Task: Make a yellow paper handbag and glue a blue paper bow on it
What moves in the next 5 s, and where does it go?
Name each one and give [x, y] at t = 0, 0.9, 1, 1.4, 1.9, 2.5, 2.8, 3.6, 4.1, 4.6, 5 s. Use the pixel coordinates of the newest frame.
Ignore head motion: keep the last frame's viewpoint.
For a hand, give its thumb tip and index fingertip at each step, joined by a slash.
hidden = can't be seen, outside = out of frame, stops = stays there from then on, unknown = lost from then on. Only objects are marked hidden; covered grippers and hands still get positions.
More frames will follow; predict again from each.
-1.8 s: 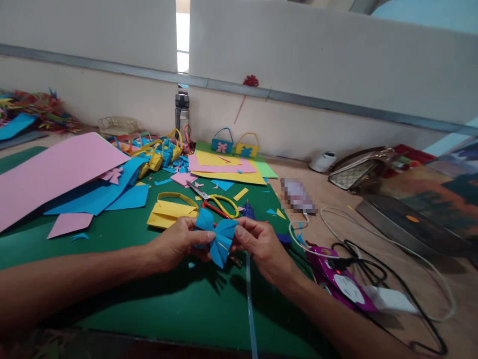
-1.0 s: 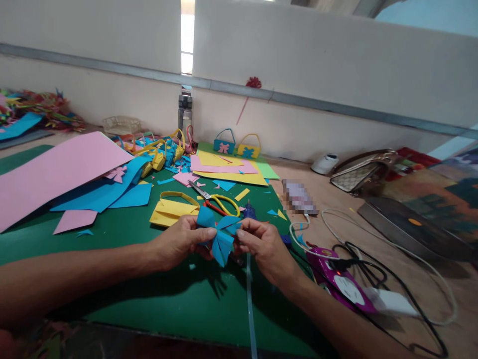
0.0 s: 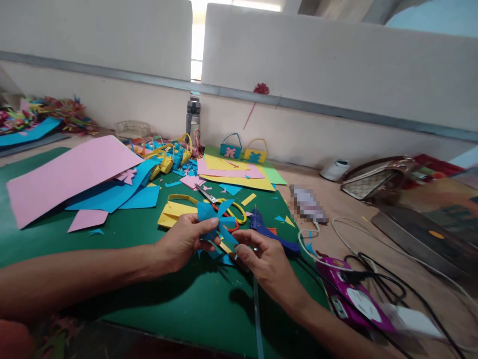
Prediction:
blue paper bow: [217, 229] [220, 228] [215, 218] [214, 208] [210, 199] [209, 201] [200, 195] [209, 204] [210, 206] [209, 211] [209, 212]
scissors with red and yellow handles: [221, 203] [221, 203] [221, 203] [223, 211] [227, 204] [255, 219] [246, 228] [247, 243] stops
left hand: [222, 218]/[221, 225] [225, 227]/[220, 229] [221, 217]/[216, 218] [217, 206]/[211, 210] [213, 197]/[212, 198] [213, 199]/[207, 202] [210, 191]/[201, 192] [216, 201]/[209, 200] [216, 204]/[210, 205] [218, 209]/[210, 208] [218, 210]/[207, 206]
right hand: [232, 242]/[228, 238] [254, 221]/[253, 231] [266, 207]/[264, 212] [223, 212]/[223, 208] [224, 202]/[227, 193] [258, 233]/[248, 218] [263, 248]/[242, 237] [243, 249]/[234, 250] [240, 253]/[233, 251] stops

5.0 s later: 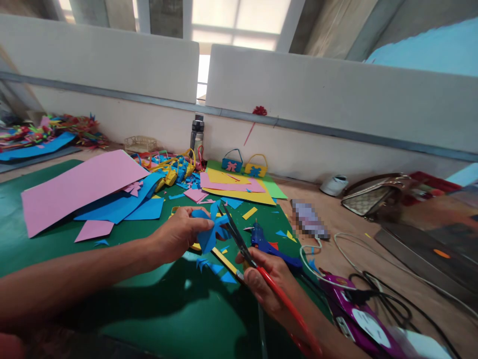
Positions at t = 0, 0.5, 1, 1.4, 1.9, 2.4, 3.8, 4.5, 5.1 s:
blue paper bow: [211, 225] [211, 225] [211, 224] [214, 222] [203, 223] [188, 227] [188, 247] [192, 263] [180, 222]
scissors with red and yellow handles: [247, 254] [246, 254] [246, 255] [250, 253] [228, 215] [221, 213] [227, 198] stops
yellow and black craft knife: [226, 262] [226, 262] [226, 262] [226, 262] [226, 262] [226, 262] [226, 262] [207, 220] [228, 210]
left hand: [220, 223]/[210, 220] [220, 224]/[210, 219] [220, 224]/[210, 219] [222, 220]/[213, 221] [205, 216]/[203, 227] [189, 223]/[187, 238] [186, 248]/[181, 265] [189, 262]/[180, 277] [180, 220]/[179, 241]
right hand: [240, 265]/[235, 266] [238, 265]/[238, 271] [238, 263]/[240, 273] [241, 257]/[241, 264] [228, 220]/[227, 213] [218, 214]/[221, 207] [185, 196]/[187, 191] [218, 232]/[212, 221] [233, 235]/[234, 234]

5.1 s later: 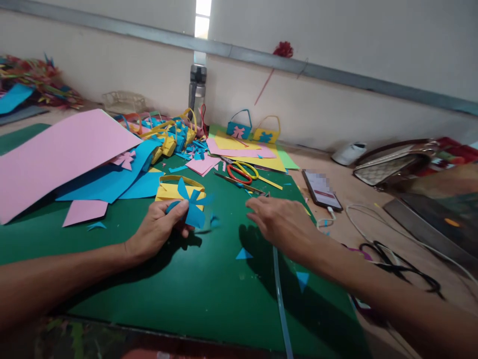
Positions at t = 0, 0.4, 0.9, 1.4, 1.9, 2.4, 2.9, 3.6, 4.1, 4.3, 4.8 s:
blue paper bow: [190, 203] [196, 211] [238, 223] [238, 237] [231, 243] [230, 242] [229, 241] [233, 241] stops
blue hot glue gun: [279, 220] [279, 220] [279, 220] [279, 220] [278, 222] [276, 224] [332, 214] [317, 216] [307, 215] [306, 217] [312, 215]
tiny pink paper scrap: hidden hidden hidden hidden hidden hidden [282, 191] [266, 194] [264, 195] [263, 197] hidden
left hand: [190, 200]/[190, 224] [197, 210]/[194, 235] [241, 223]/[236, 241] [231, 238]/[224, 257] [221, 249]/[219, 251] [218, 252]/[220, 251] [218, 256]/[222, 256] [249, 211]/[248, 210] [262, 202]/[261, 200] [261, 197]/[257, 201] [227, 150]/[223, 156]
right hand: [250, 213]/[250, 211] [258, 264]/[266, 265] [269, 241]/[264, 230] [249, 245]/[243, 216] [280, 231]/[273, 219] [307, 235]/[283, 218] [313, 225]/[318, 246] [302, 228]/[309, 243] [291, 229]/[290, 247] [291, 231]/[284, 242] [297, 228]/[301, 254]

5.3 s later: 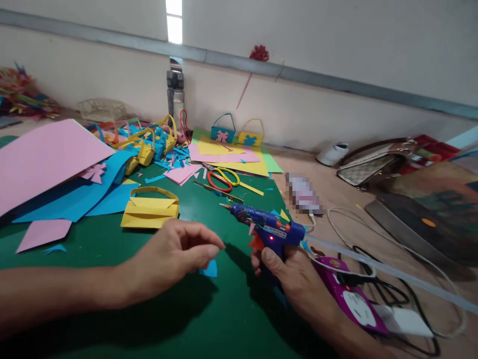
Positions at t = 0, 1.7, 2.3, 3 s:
blue paper bow: [208, 267] [208, 267] [197, 248] [195, 246]
blue hot glue gun: [271, 227] [271, 228] [248, 268] [234, 259]
left hand: [218, 243]/[219, 246] [173, 168]/[177, 144] [186, 281]/[182, 272] [187, 278]/[183, 269]
right hand: [257, 242]/[253, 258] [258, 238]/[249, 241] [244, 288]/[239, 261] [232, 276]/[228, 256]

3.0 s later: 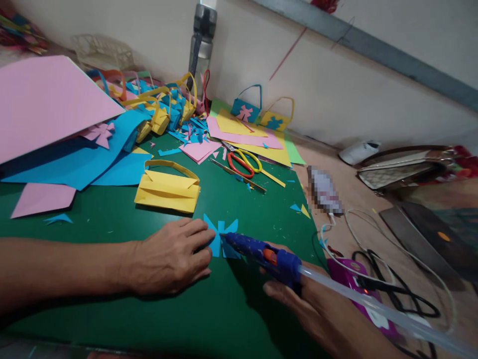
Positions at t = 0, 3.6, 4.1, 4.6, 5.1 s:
blue hot glue gun: [269, 259] hidden hidden [284, 223] [285, 208]
left hand: [210, 269]/[204, 258] [210, 261]/[207, 259] [206, 254]/[208, 258] [207, 256]/[208, 258] [208, 259]/[211, 258]

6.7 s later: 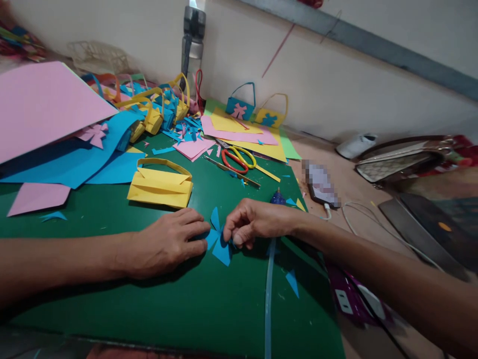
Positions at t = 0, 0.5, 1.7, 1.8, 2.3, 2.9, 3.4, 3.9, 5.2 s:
right hand: [232, 247]/[226, 244] [233, 247]/[231, 243] [238, 234]/[234, 237] [238, 234]/[235, 237] [237, 234]/[233, 238] [237, 234]/[233, 238] [239, 232]/[233, 239] [239, 231]/[235, 238] [238, 235]/[231, 241]

